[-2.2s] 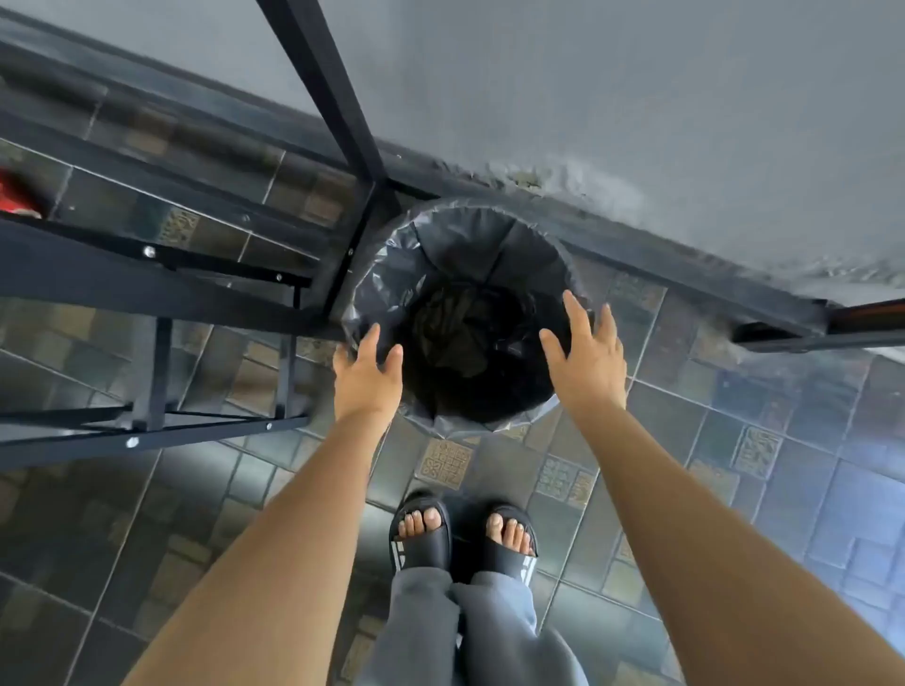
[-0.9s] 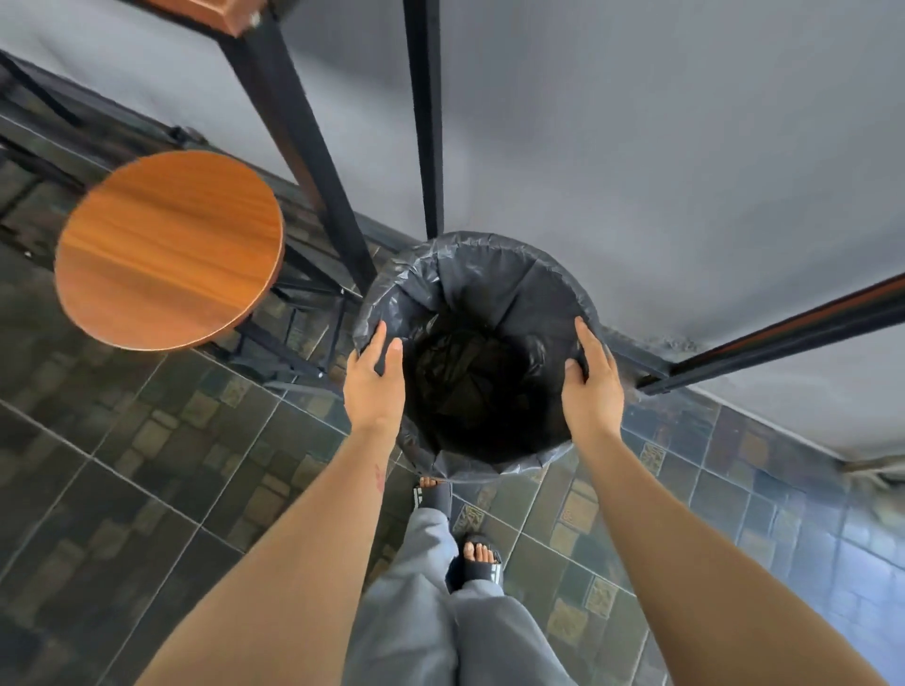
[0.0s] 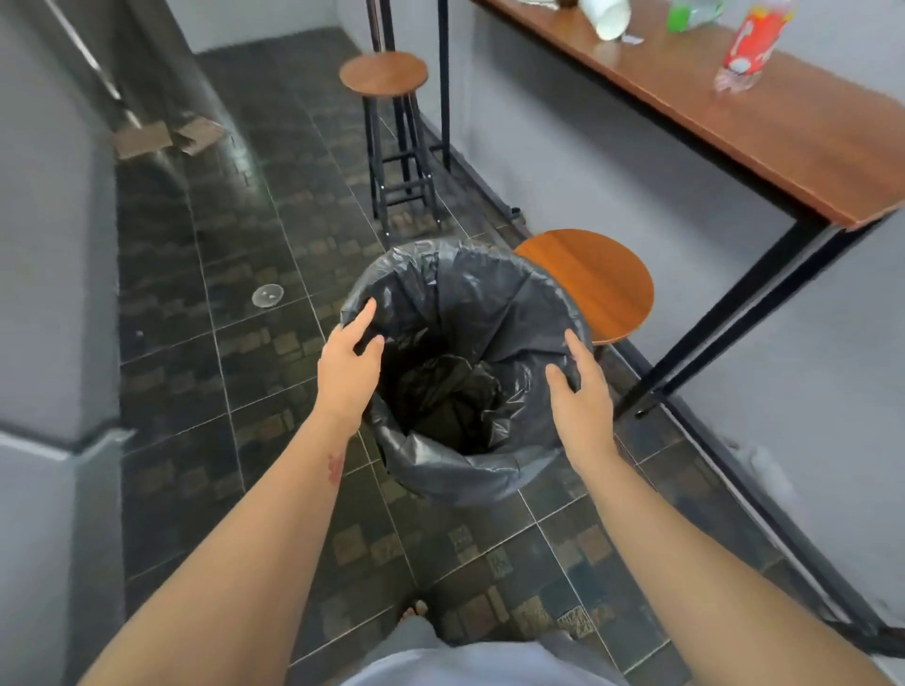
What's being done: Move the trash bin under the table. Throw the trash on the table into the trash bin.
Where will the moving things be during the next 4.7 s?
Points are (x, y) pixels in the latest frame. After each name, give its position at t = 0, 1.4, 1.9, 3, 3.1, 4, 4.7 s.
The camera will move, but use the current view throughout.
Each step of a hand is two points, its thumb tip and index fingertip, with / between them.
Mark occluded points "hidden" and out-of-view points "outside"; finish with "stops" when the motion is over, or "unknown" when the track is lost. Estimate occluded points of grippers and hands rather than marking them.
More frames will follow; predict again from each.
trash bin with black liner: (467, 368) (459, 114) (484, 120) (495, 124) (495, 128) (522, 142) (505, 125)
white paper cup with tag: (605, 14) (605, 14) (605, 14) (516, 85) (513, 106) (495, 83) (495, 83)
plastic bottle with red label: (754, 40) (754, 40) (754, 40) (754, 40) (754, 40) (840, 74) (630, 142)
left hand: (378, 337)/(374, 299) (426, 83)/(447, 67) (453, 80)/(474, 61) (474, 78)/(495, 64) (477, 79)/(499, 66) (505, 86)/(529, 69) (485, 77)/(508, 60)
right hand: (554, 361)/(570, 325) (507, 120)/(536, 110) (558, 13)/outside (516, 117)/(546, 87) (515, 137)/(546, 109) (725, 33)/(787, 39) (542, 56)/(581, 38)

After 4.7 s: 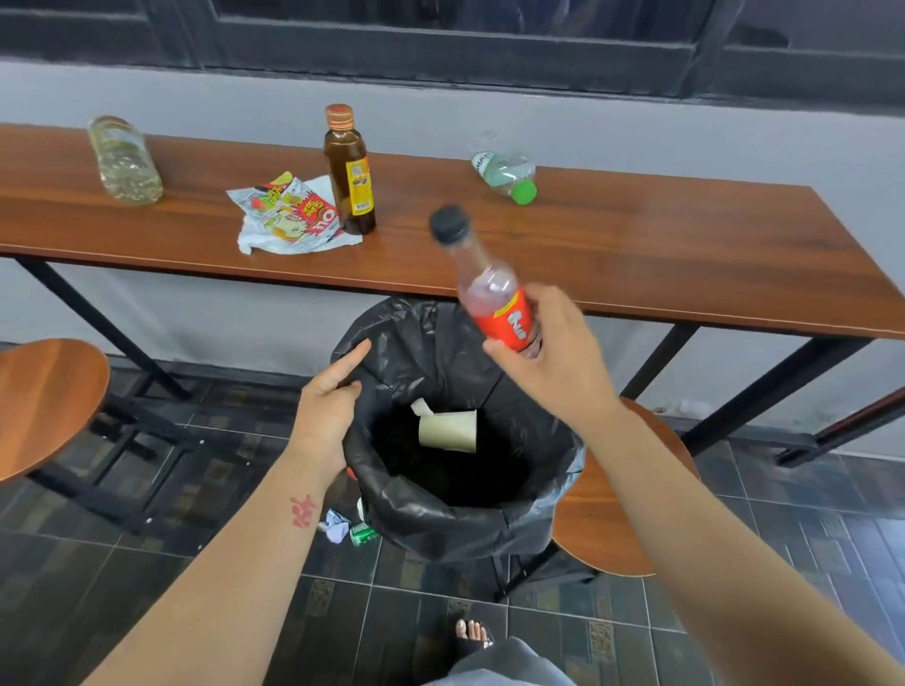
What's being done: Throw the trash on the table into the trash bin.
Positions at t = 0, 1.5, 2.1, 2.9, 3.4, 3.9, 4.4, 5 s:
trash bin with black liner: (458, 427) (440, 416) (442, 416) (347, 538) (250, 550) (230, 444) (238, 393) (235, 406)
plastic bottle with red label: (491, 294) (448, 454) stops
crushed clear bottle with green cap: (503, 171) (503, 171) (525, 173) (473, 329) (351, 469) stops
brown glass bottle with yellow label: (351, 174) (351, 174) (351, 174) (351, 174) (351, 174) (351, 174) (351, 166) (207, 339)
left hand: (358, 386)/(372, 345) (332, 372)/(345, 326) (333, 378)/(346, 334) (211, 493)/(211, 438) (105, 514)/(93, 453) (93, 415)/(92, 363) (115, 363)/(120, 320) (116, 366)/(121, 320)
right hand: (488, 345)/(518, 295) (511, 213)/(524, 169) (548, 199)/(556, 162) (526, 396)/(510, 367) (320, 505)/(327, 491) (269, 262)/(309, 217) (336, 196)/(374, 181) (229, 364)/(235, 316)

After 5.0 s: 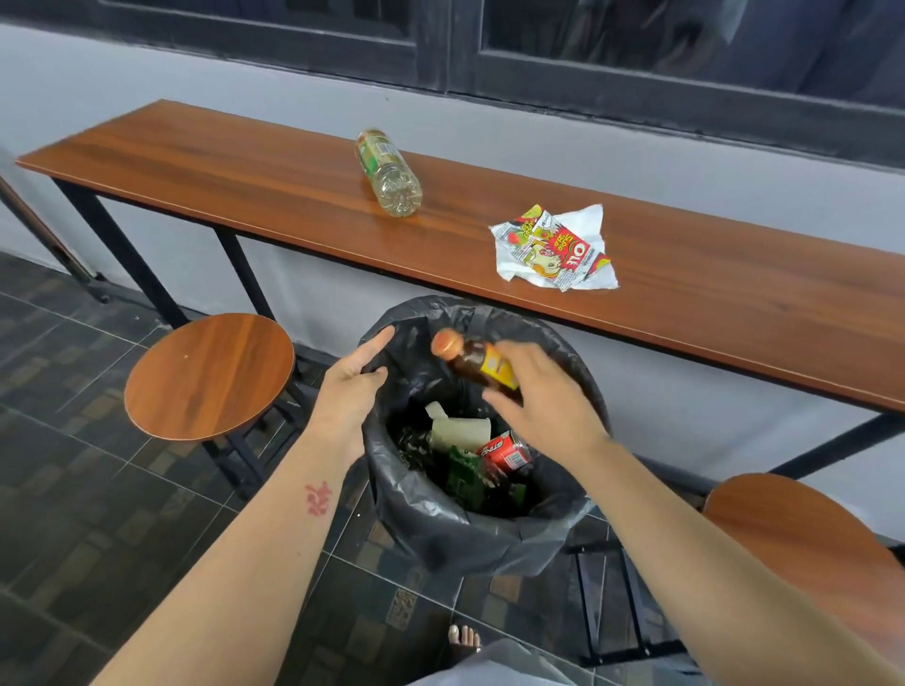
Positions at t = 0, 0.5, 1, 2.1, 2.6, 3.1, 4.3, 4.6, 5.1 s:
trash bin with black liner: (484, 431) (482, 452) (478, 441) (426, 443) (403, 422) (358, 385) (340, 377) (341, 409) (329, 485)
brown glass bottle with yellow label: (484, 364) (478, 442) (463, 465) hidden hidden hidden hidden hidden hidden
colorful snack wrapper with white tissue: (553, 248) (553, 248) (553, 248) (416, 430) (302, 622) stops
green tea plastic bottle: (389, 173) (389, 173) (389, 173) (389, 173) (389, 173) (389, 173) (393, 268) (395, 352) (388, 439)
left hand: (385, 370)/(397, 328) (386, 384)/(396, 339) (378, 381)/(391, 333) (321, 387)/(326, 338) (298, 382)/(300, 336) (261, 363)/(265, 318) (236, 364)/(238, 318) (233, 396)/(229, 347) (214, 460)/(213, 407)
right hand: (488, 390)/(496, 343) (484, 454)/(481, 403) (498, 290)/(542, 236) (453, 447)/(419, 440) (383, 381)/(385, 355) (371, 209)/(398, 163) (395, 290)/(410, 248) (399, 375)/(406, 331) (358, 499)/(369, 447)

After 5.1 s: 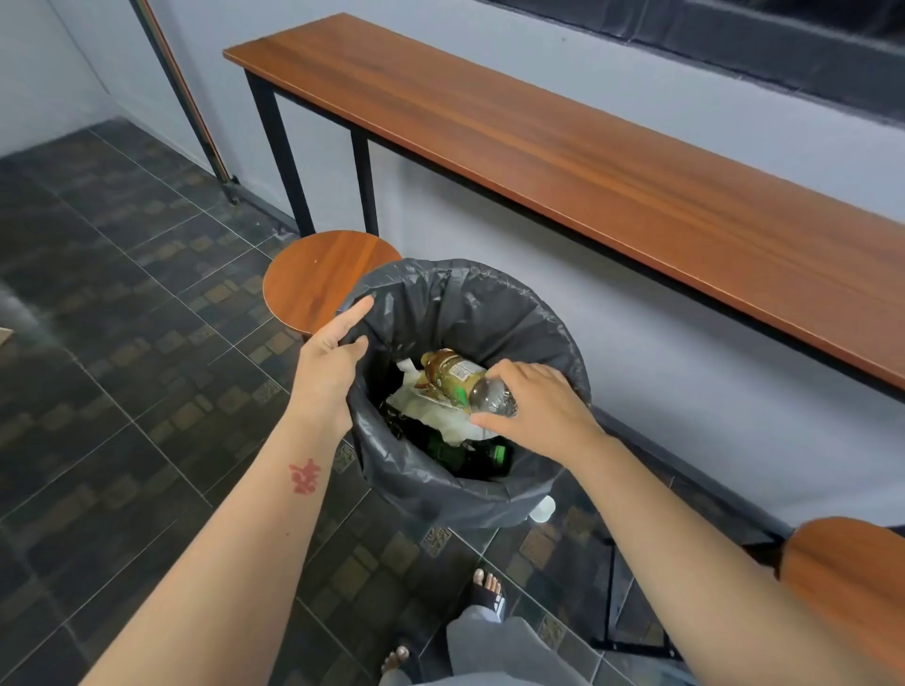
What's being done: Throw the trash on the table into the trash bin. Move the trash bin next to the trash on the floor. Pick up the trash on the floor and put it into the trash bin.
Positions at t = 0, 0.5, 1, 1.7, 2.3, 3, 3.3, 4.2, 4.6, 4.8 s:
trash bin with black liner: (464, 390) (444, 418) (430, 475) (390, 521) (350, 501) (339, 505) stops
green tea plastic bottle: (468, 383) (367, 499) stops
crumpled white paper: (467, 491) (467, 491) (467, 491) (467, 491) (467, 491) (467, 491) (467, 491) (471, 491) (459, 478) (438, 473)
white paper cup: (504, 486) (504, 486) (504, 486) (504, 486) (504, 486) (504, 486) (504, 486) (498, 487) (490, 467) (462, 449)
left hand: (363, 343)/(373, 297) (344, 386)/(351, 334) (339, 470)/(334, 423) (335, 539)/(323, 512) (310, 522)/(296, 506) (336, 517)/(318, 504) (411, 500)/(396, 483) (469, 498)/(468, 483) (459, 486)/(459, 470) (443, 480)/(438, 465)
right hand: (472, 414)/(487, 373) (514, 402)/(561, 360) (491, 449)/(510, 408) (428, 489)/(431, 462) (385, 483)/(388, 457) (393, 493)/(396, 465) (450, 491)/(454, 467) (500, 491)/(496, 472) (491, 480)/(495, 458) (465, 471)/(472, 450)

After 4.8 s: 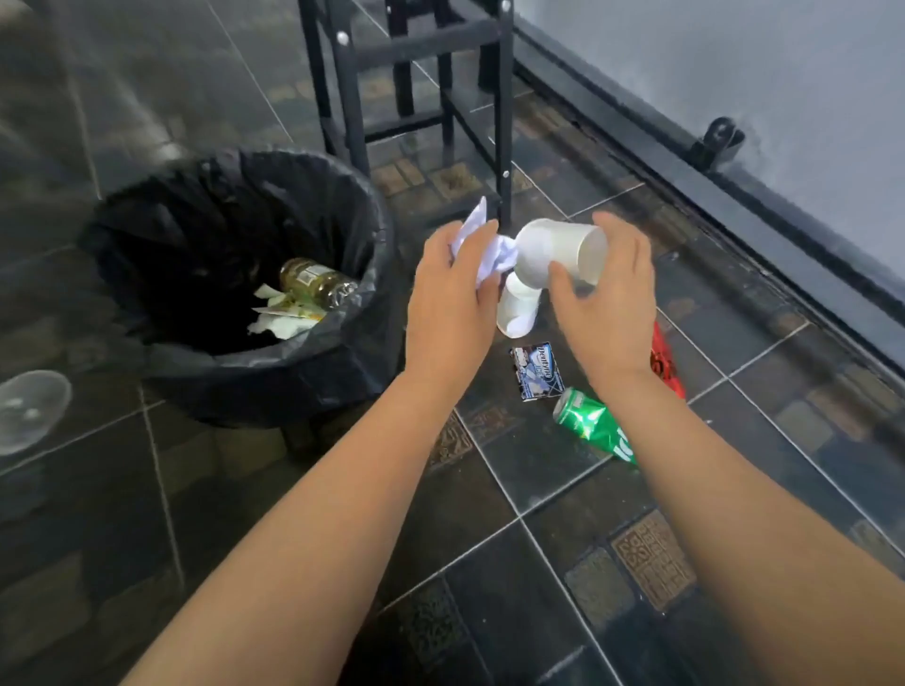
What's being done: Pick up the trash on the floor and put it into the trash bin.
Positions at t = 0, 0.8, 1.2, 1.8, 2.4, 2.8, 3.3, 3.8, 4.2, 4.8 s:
white paper cup: (560, 253) (276, 238) stops
green Sprite can: (597, 426) (597, 426) (597, 426) (614, 450) (545, 296) (316, 144) (268, 246) (236, 315) stops
white paper cup: (718, 466) (718, 466) (718, 466) (696, 477) (633, 340) (436, 162) (329, 243) stops
red soda can: (665, 365) (665, 365) (665, 365) (665, 365) (665, 365) (665, 365) (665, 365) (665, 365) (665, 365) (643, 352)
left hand: (492, 274)/(491, 223) (250, 264)/(230, 241) (519, 368)/(509, 313) (577, 456)/(591, 399) (539, 349)/(501, 303) (328, 248)/(262, 177) (234, 274)/(211, 239) (449, 303)/(419, 260) (562, 393)/(536, 359) (570, 379)/(555, 348)
right hand: (559, 270)/(598, 220) (335, 259)/(342, 212) (558, 325)/(568, 295) (702, 484)/(715, 439) (631, 362)/(667, 313) (435, 199)/(477, 132) (317, 259)/(327, 197) (497, 289)/(515, 246) (650, 378)/(680, 343) (644, 386)/(668, 354)

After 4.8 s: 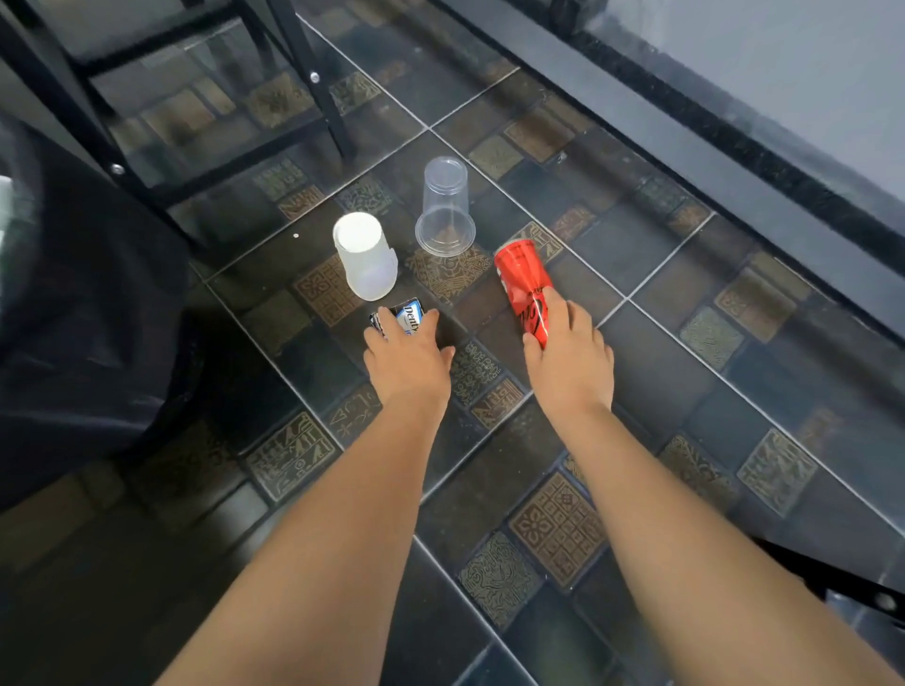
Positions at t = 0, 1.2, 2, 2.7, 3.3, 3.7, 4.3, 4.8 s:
small blue wrapper: (400, 318) (129, 186) hidden hidden hidden hidden hidden hidden
red soda can: (527, 290) (310, 139) outside outside stops
white paper cup: (365, 256) (365, 256) (365, 256) (365, 256) (365, 256) (353, 247) (115, 105) outside
clear plastic cup: (445, 206) (445, 206) (445, 206) (445, 206) (445, 206) (431, 219) (296, 114) outside
left hand: (447, 340)/(426, 304) (165, 259)/(73, 147) outside (121, 229)/(73, 164) (389, 250)/(375, 195) (353, 253)/(348, 206) (119, 160)/(17, 30) outside
right hand: (529, 334)/(553, 289) (317, 232)/(343, 136) outside (251, 207)/(269, 158) (434, 197)/(455, 132) (432, 216)/(439, 166) (267, 97)/outside outside

